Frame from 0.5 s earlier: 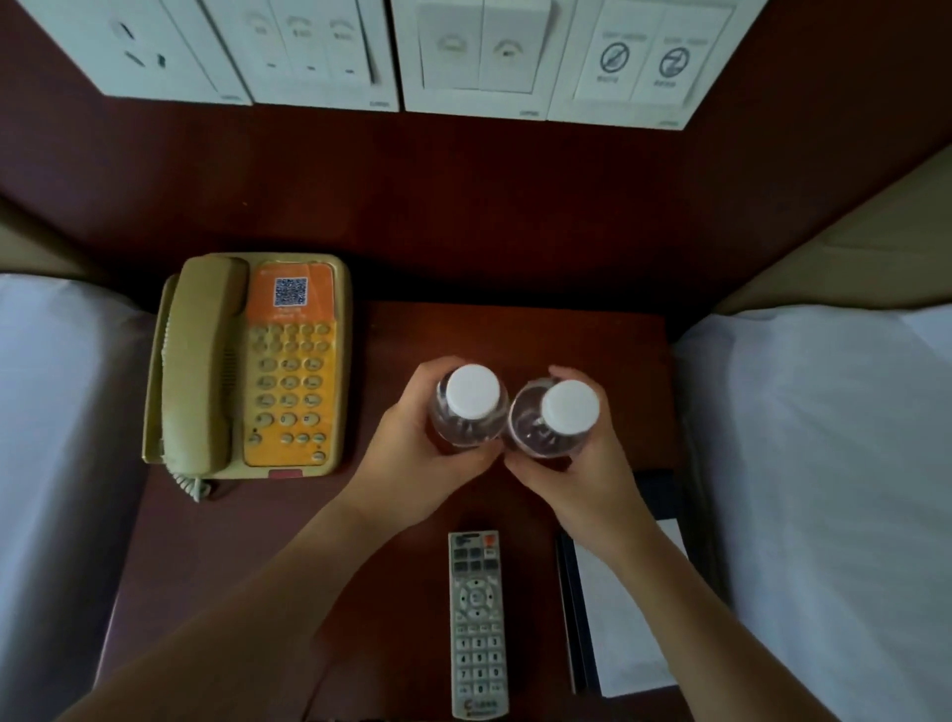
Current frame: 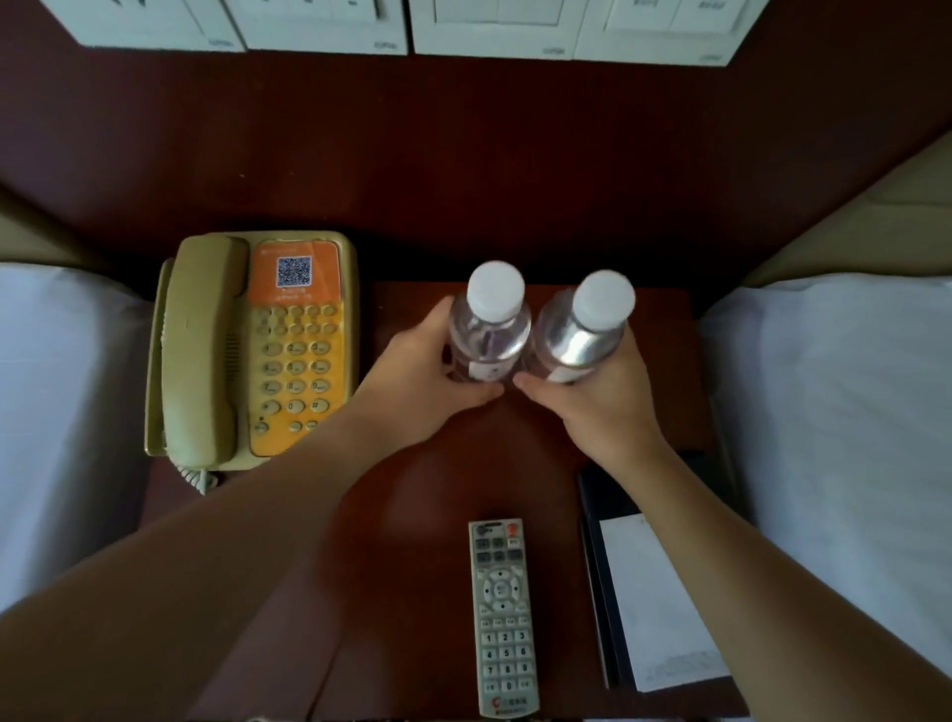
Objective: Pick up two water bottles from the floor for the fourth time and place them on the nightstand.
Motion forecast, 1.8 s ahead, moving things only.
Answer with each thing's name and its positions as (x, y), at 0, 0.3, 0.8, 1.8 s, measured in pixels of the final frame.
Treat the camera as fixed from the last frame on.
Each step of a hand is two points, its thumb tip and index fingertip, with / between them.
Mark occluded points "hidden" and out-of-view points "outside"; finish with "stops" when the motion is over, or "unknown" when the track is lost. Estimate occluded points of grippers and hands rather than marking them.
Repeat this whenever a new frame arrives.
clear water bottle with white cap: (489, 330) (486, 293) (485, 275) (486, 257)
clear water bottle with white cap: (576, 333) (577, 307) (573, 299) (562, 263)
left hand: (499, 390)/(485, 312) (497, 360)/(486, 280) (493, 349)/(492, 279) (487, 334)/(496, 275)
right hand: (517, 379)/(563, 322) (513, 351)/(565, 297) (534, 369)/(547, 309) (522, 332)/(544, 269)

